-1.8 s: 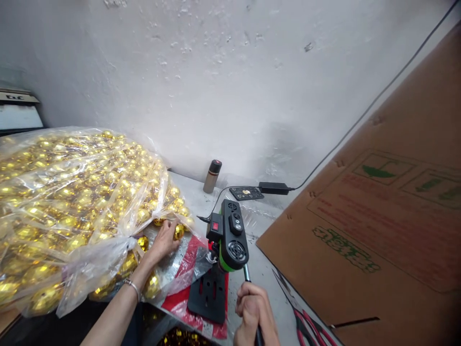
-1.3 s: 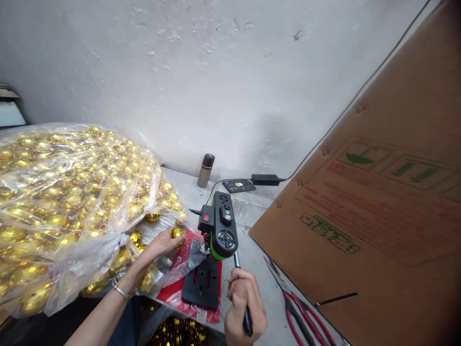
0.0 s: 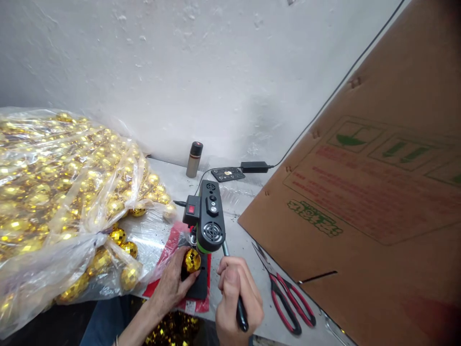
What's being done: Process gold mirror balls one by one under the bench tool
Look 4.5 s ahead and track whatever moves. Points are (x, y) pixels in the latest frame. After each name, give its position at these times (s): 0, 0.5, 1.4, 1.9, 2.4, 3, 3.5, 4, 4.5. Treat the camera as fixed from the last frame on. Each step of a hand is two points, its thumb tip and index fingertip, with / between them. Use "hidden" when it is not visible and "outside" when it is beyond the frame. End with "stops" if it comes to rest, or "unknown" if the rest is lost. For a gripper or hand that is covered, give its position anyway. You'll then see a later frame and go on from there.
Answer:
gold mirror ball: (192, 260) (194, 263) (194, 264) (195, 264) (196, 264) (197, 263) (196, 264) (193, 272) hidden
metal drill press lever with black grip: (234, 285) (234, 286) (226, 288) (226, 288) (226, 287) (225, 288) (213, 286) (233, 283) (227, 284)
left hand: (194, 270)/(191, 249) (197, 272)/(196, 253) (195, 275)/(196, 254) (196, 274)/(196, 254) (197, 275)/(197, 257) (195, 275)/(197, 253) (197, 275)/(199, 252) (191, 287)/(196, 262) (154, 264)/(162, 252)
right hand: (230, 269)/(215, 288) (229, 270)/(216, 291) (225, 281)/(210, 298) (226, 282)/(209, 299) (224, 285)/(210, 301) (225, 284)/(209, 298) (217, 285)/(205, 296) (233, 263)/(217, 280) (226, 271)/(214, 290)

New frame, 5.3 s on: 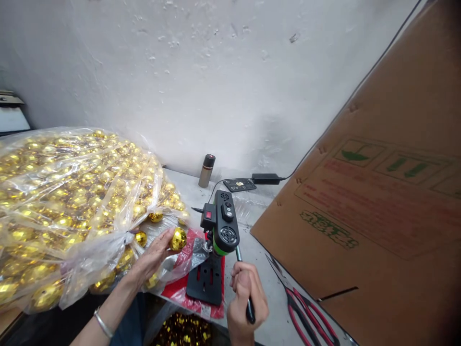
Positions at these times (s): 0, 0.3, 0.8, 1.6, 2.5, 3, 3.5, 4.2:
gold mirror ball: (177, 239) (194, 259) (202, 261) (208, 268) stops
left hand: (177, 228)/(180, 233) (199, 255)/(195, 251) (204, 268)/(199, 250) (211, 276)/(206, 257) (211, 278)/(207, 259) (211, 278)/(207, 259) (210, 274)/(206, 257) (210, 271)/(204, 254)
right hand: (241, 272)/(231, 288) (242, 273)/(230, 289) (242, 274)/(229, 287) (244, 272)/(230, 283) (239, 285)/(226, 293) (238, 286)/(225, 294) (237, 282)/(224, 290) (239, 280)/(225, 288)

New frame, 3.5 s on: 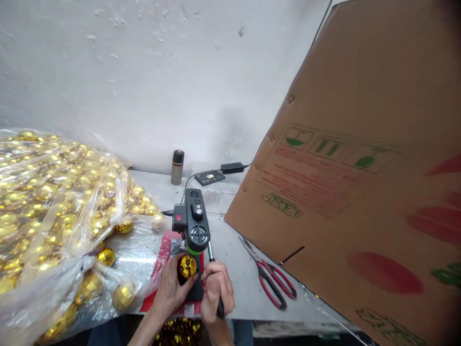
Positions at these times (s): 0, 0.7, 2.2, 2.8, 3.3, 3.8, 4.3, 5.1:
gold mirror ball: (124, 296) (124, 296) (144, 258) (180, 267) (185, 267) (189, 268) stops
left hand: (191, 272)/(185, 256) (190, 269)/(183, 254) (148, 258)/(147, 244) (182, 272)/(176, 254) (187, 275)/(184, 255) (192, 276)/(189, 260) stops

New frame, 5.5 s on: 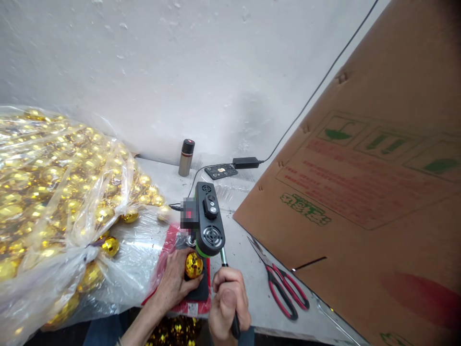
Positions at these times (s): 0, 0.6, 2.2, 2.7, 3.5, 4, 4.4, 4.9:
gold mirror ball: (164, 214) (164, 214) (160, 214) (146, 250) (192, 269) stops
left hand: (195, 274)/(193, 257) (195, 273)/(194, 253) (167, 217)/(164, 216) (161, 239)/(151, 229) (191, 273)/(191, 249) (190, 271)/(190, 249) (195, 271)/(193, 255) (194, 272)/(193, 256)
right hand: (229, 287)/(212, 300) (226, 287)/(210, 295) (229, 273)/(211, 289) (227, 275)/(214, 296) (228, 277)/(217, 297) (229, 278)/(217, 299) (229, 279)/(218, 301) (228, 282)/(213, 299)

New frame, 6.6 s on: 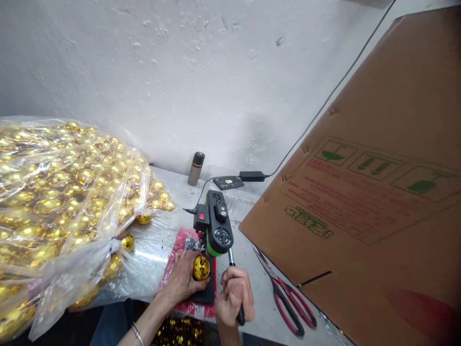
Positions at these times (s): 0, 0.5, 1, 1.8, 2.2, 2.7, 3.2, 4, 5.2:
gold mirror ball: (201, 267) (203, 269) (200, 299) hidden hidden hidden hidden hidden hidden
gold mirror ball: (143, 218) (143, 218) (152, 227) (171, 246) (187, 262) (199, 264) (201, 267) stops
metal drill press lever with black grip: (236, 285) (244, 282) (241, 279) (247, 276) (247, 276) (246, 278) (238, 284) (235, 284) (229, 285)
left hand: (202, 279)/(203, 258) (203, 280)/(202, 257) (152, 227)/(153, 221) (178, 239)/(175, 234) (194, 262)/(186, 249) (201, 272)/(199, 251) (203, 276)/(201, 256) stops
right hand: (234, 282)/(221, 297) (236, 275)/(223, 286) (237, 268)/(226, 280) (244, 257)/(231, 277) (243, 259)/(231, 278) (242, 263)/(228, 278) (237, 275)/(224, 289) (233, 280)/(221, 292) (229, 285)/(215, 295)

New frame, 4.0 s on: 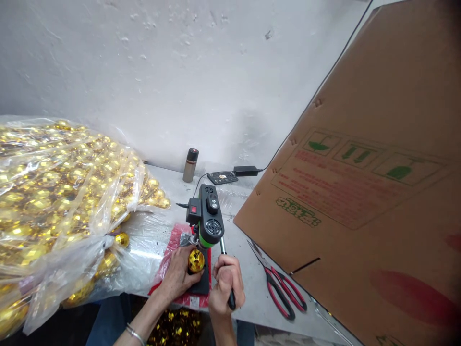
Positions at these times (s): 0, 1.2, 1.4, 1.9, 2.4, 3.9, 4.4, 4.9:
gold mirror ball: (196, 260) (195, 261) (195, 261) (187, 281) hidden hidden hidden hidden
gold mirror ball: (122, 240) (122, 240) (122, 240) (122, 240) hidden (191, 259) stops
metal drill press lever with black grip: (227, 272) (222, 274) (215, 274) (234, 265) (230, 269) stops
left hand: (197, 270)/(197, 249) (198, 270)/(198, 250) (199, 270)/(197, 250) (188, 287)/(188, 254) unknown
right hand: (224, 268)/(213, 281) (221, 274)/(208, 284) (216, 277)/(206, 283) (231, 247)/(220, 263) (226, 256)/(216, 271) (229, 260)/(216, 273) stops

